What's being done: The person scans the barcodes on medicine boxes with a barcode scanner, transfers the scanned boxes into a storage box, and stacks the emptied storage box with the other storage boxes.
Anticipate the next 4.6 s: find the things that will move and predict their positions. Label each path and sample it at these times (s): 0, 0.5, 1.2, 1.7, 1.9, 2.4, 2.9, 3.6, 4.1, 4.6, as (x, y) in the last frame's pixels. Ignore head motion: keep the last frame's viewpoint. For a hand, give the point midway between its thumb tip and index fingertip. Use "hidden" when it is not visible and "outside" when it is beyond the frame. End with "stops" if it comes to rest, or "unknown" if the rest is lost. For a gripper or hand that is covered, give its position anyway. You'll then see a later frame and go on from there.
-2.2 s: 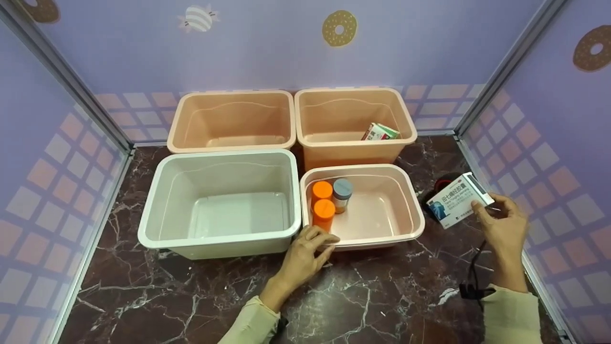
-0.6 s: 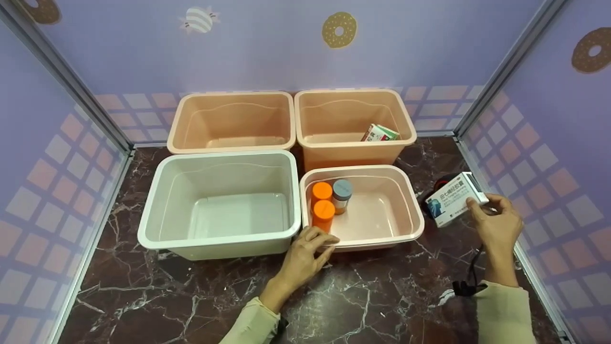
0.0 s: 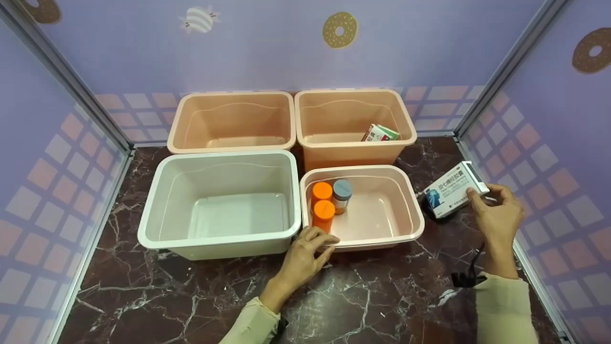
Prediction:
white and blue medicine box: (455, 189) (450, 181) (437, 170) (428, 164) (426, 159) (418, 147) (412, 134) (403, 120) (398, 114) (388, 112)
right hand: (471, 184) (467, 175) (453, 162) (444, 155) (442, 152) (434, 140) (427, 128) (417, 114) (411, 107) (401, 106)

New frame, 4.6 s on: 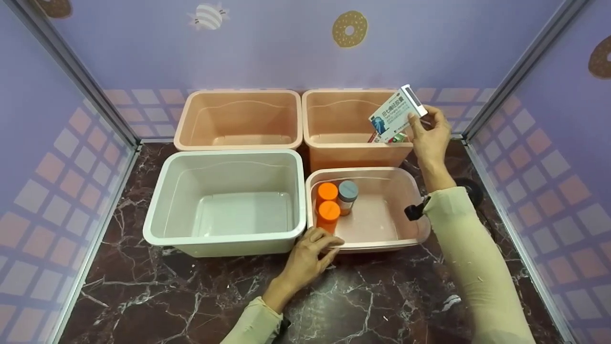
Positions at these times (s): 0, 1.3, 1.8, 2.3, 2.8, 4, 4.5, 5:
white and blue medicine box: (397, 114) (378, 125) (381, 133) hidden hidden hidden hidden hidden
right hand: (410, 108) (386, 121) (381, 125) (385, 127) (383, 131) (369, 153) (366, 165) (363, 173)

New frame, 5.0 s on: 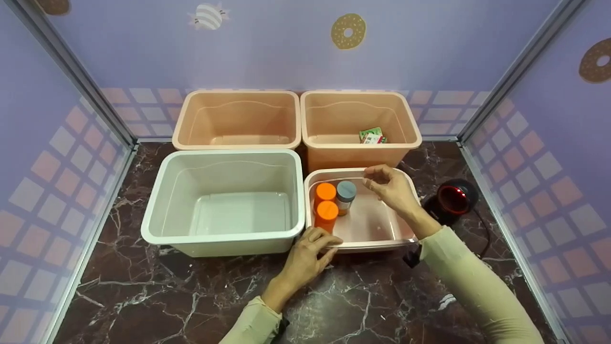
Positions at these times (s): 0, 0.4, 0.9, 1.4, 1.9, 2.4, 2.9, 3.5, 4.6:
right hand: (361, 174) (356, 181) (352, 188) (349, 191) stops

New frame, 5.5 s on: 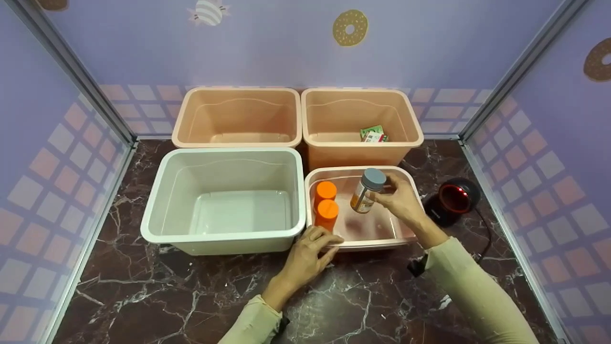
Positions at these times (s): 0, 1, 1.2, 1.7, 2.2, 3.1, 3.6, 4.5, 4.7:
medicine bottle with gray cap: (368, 190) (403, 183) (415, 182) (436, 180) (448, 186) (453, 198) (457, 201) (461, 205) (462, 206)
right hand: (367, 182) (404, 175) (415, 174) (436, 173) (450, 179) (456, 192) (458, 194) (464, 197) (464, 199)

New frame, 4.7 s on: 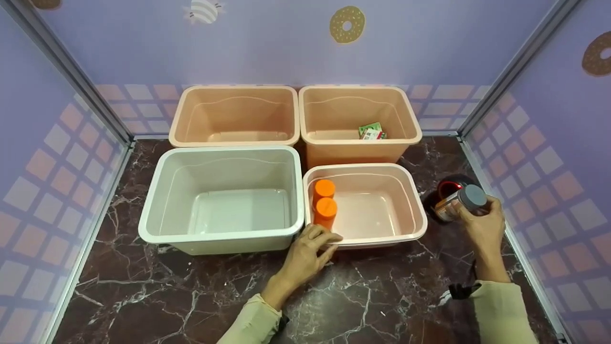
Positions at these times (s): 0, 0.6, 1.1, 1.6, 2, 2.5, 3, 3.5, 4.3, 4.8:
medicine bottle with gray cap: (460, 203) (464, 205) (463, 204) (461, 198) (457, 190) (446, 181) (434, 173) (414, 169) (385, 157) (368, 148)
right hand: (463, 195) (465, 197) (466, 196) (464, 189) (460, 181) (449, 171) (435, 164) (416, 160) (385, 149) (370, 140)

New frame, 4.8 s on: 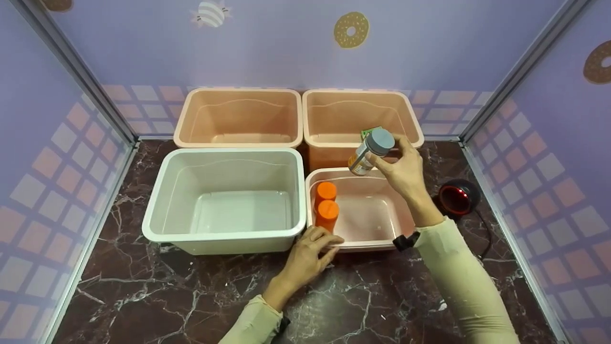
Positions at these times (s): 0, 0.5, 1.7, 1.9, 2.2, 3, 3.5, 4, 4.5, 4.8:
medicine bottle with gray cap: (370, 152) (360, 145) (334, 134) (329, 133) (322, 128) (308, 122) (300, 121) (295, 119) (289, 125) (288, 125)
right hand: (372, 143) (360, 137) (335, 128) (331, 126) (324, 123) (309, 115) (301, 113) (295, 112) (288, 117) (287, 119)

